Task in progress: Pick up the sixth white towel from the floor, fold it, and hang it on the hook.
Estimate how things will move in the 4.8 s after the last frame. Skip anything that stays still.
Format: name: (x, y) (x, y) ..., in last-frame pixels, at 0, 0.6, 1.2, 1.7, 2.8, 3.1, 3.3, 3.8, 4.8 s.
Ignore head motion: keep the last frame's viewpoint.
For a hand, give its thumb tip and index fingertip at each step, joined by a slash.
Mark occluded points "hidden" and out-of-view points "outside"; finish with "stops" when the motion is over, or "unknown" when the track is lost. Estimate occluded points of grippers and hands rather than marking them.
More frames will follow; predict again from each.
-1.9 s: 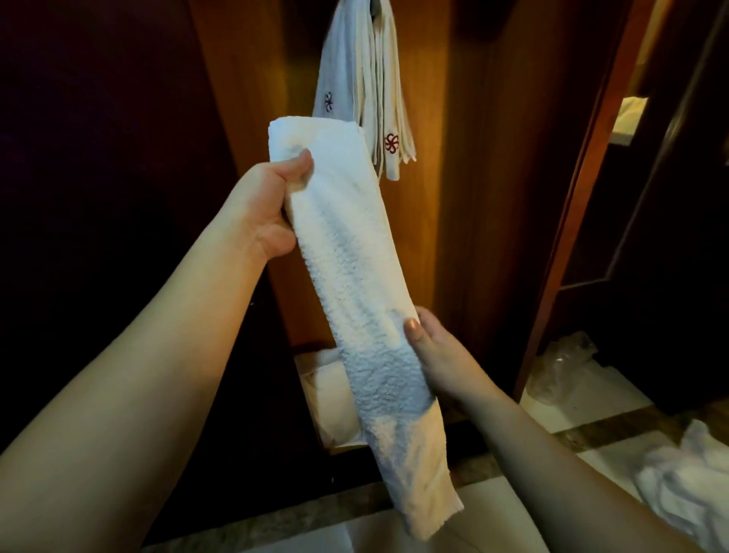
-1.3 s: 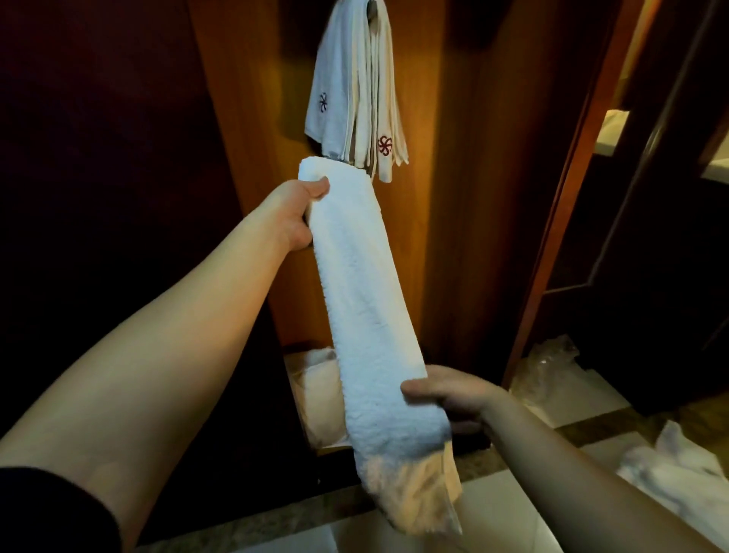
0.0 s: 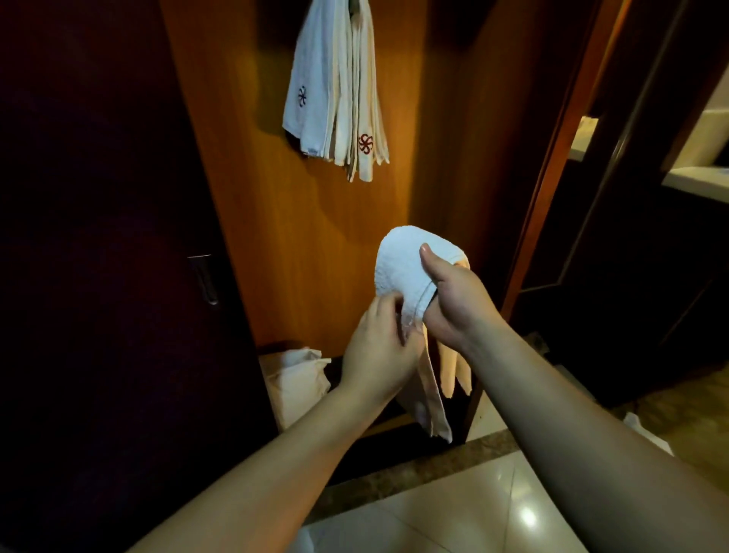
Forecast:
white towel with red flower emblem: (406, 262) (412, 250) (411, 258) (441, 274) (448, 284) (440, 292) (425, 296) (390, 276) (402, 289)
left hand: (420, 318)/(409, 292) (407, 307)/(403, 318) (416, 328)/(403, 312) (350, 354)/(347, 349) (321, 338)/(313, 335) (295, 336)/(289, 335) (273, 315)/(271, 311) (230, 310)/(241, 297) (304, 393)/(319, 386)
right hand: (416, 250)/(408, 254) (414, 235)/(404, 258) (412, 233)/(408, 262) (452, 245)/(441, 283) (492, 244)/(485, 258) (501, 251)/(495, 263) (496, 252)/(496, 261) (479, 242)/(469, 242) (475, 241)/(455, 237)

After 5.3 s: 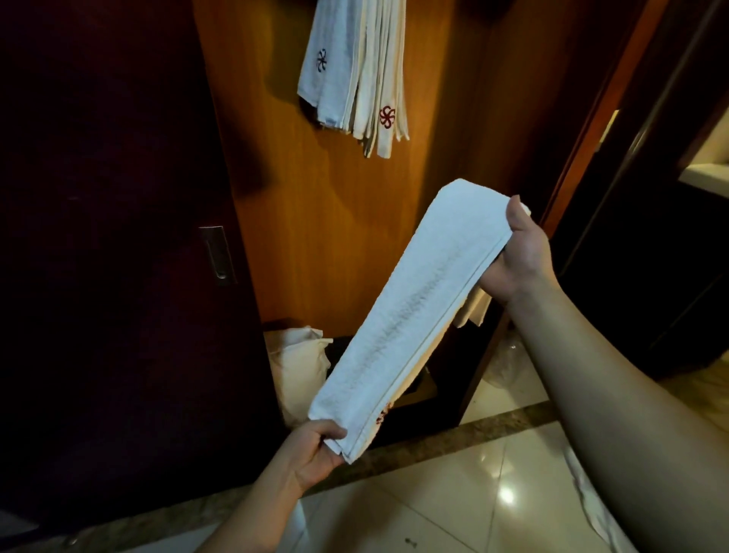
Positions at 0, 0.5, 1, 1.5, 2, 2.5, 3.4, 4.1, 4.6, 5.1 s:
white towel with red flower emblem: (433, 279) (376, 216) (286, 97) (339, 53) outside outside outside outside outside outside
left hand: (347, 441)/(359, 407) (319, 347)/(326, 340) (380, 202)/(381, 201) (292, 107)/(322, 109) outside outside outside outside (315, 7)/(329, 14) (326, 30)/(343, 39)
right hand: (510, 197)/(468, 200) (404, 140)/(385, 180) (336, 45)/(324, 117) (399, 62)/(393, 96) outside/(452, 12) outside outside outside (407, 11)/(399, 16) (405, 51)/(393, 56)

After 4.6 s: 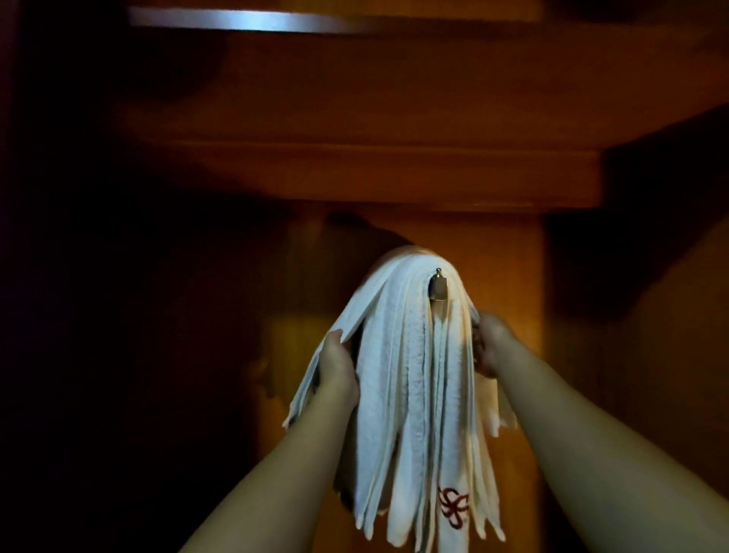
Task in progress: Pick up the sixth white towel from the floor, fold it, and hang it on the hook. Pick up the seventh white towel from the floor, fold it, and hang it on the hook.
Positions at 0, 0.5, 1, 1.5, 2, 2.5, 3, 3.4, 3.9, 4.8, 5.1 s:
white towel with red flower emblem: (393, 271) (389, 277) (367, 316) (400, 319) stops
left hand: (344, 328)/(366, 331) (355, 356)/(379, 367) (352, 429)/(340, 445) outside unknown
right hand: (475, 321)/(464, 330) (478, 369)/(460, 376) (504, 437)/(503, 448) outside unknown

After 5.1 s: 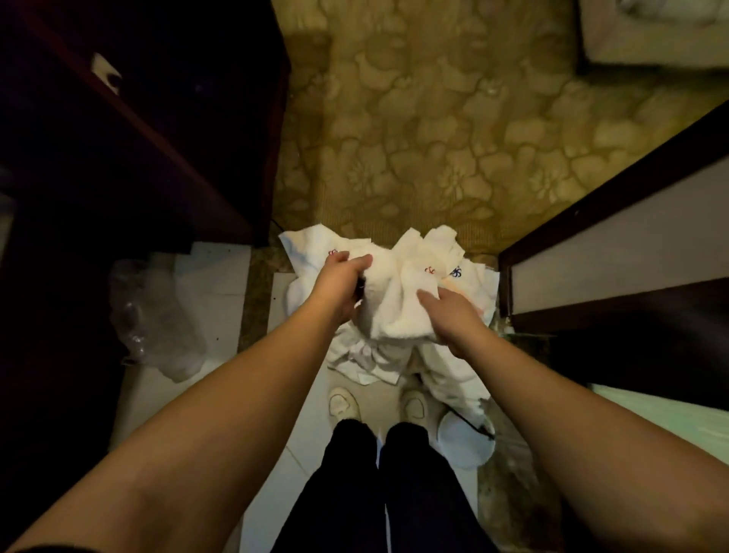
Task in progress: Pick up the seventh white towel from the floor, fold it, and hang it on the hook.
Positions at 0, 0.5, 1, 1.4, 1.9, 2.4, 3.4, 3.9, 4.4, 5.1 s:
white towel with purple flower emblem: (396, 296) (406, 294) (381, 321) outside hidden hidden hidden hidden hidden hidden
left hand: (371, 258)/(352, 253) (422, 337)/(378, 255) outside/(357, 360) unknown
right hand: (420, 289)/(428, 288) (400, 217)/(390, 238) (375, 232)/(363, 293) unknown

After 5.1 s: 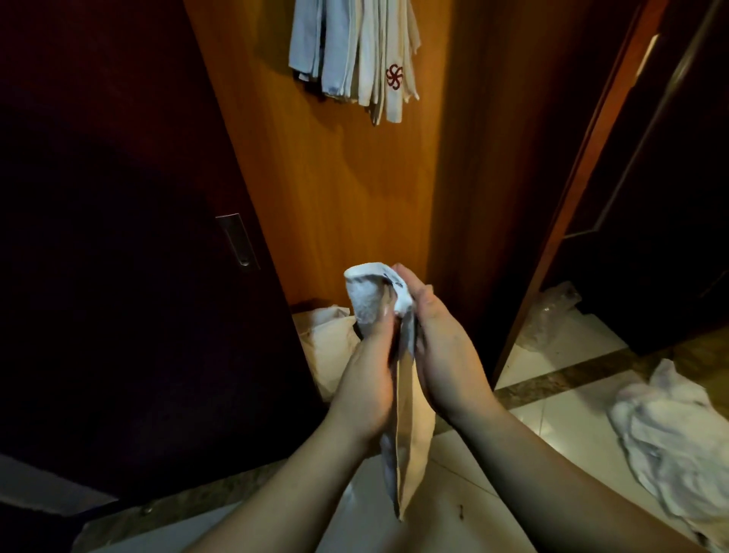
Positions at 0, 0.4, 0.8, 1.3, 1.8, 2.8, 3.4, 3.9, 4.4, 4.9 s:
white towel with purple flower emblem: (404, 382) (399, 389) (417, 388) (425, 377) (385, 357) (405, 333) (392, 371) (409, 394) (401, 353) (415, 363)
left hand: (399, 311)/(425, 301) (391, 305)/(428, 294) (355, 309)/(319, 280) (346, 291)/(357, 284) (301, 242)/(324, 259) (302, 203)/(329, 215) (306, 235)/(321, 252) (386, 228)/(387, 231) (366, 191)/(398, 218) (386, 245)/(381, 233)
right hand: (413, 287)/(392, 265) (406, 317)/(408, 260) (443, 277)/(425, 264) (512, 252)/(476, 247) (493, 261)/(473, 258) (509, 206)/(479, 198) (494, 269)/(450, 254) (416, 269)/(378, 266) (413, 251)/(396, 246) (423, 236)/(409, 221)

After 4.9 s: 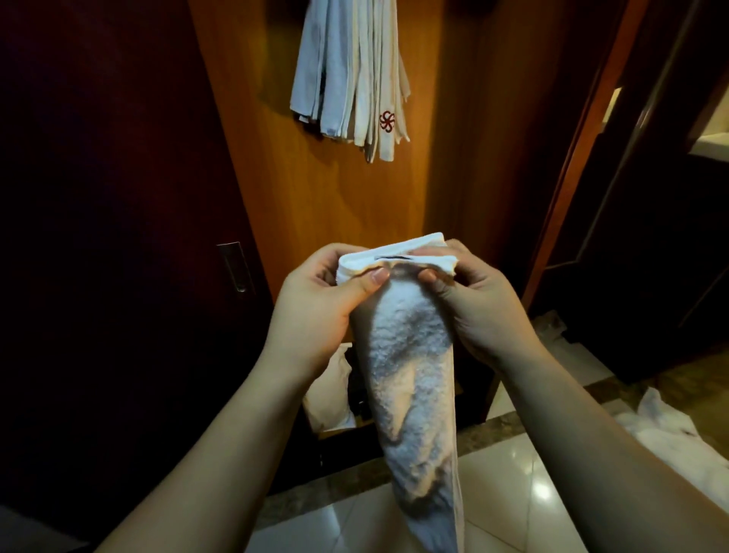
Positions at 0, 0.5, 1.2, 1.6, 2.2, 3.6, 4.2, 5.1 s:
white towel with purple flower emblem: (410, 382) (389, 378) (357, 332) (362, 323) (355, 324) (376, 381) (398, 335) (392, 283)
left hand: (383, 273)/(379, 263) (387, 279)/(385, 256) (347, 213)/(356, 206) (338, 198)/(344, 197) (343, 192)/(351, 189) (326, 217)/(319, 226) (335, 273)/(339, 279) (352, 301)/(355, 302)
right hand: (417, 266)/(404, 252) (417, 263)/(424, 256) (402, 334)/(387, 335) (393, 329)/(405, 314) (392, 326)/(388, 341) (401, 405)/(376, 400) (398, 264)/(391, 284) (408, 223)/(409, 271)

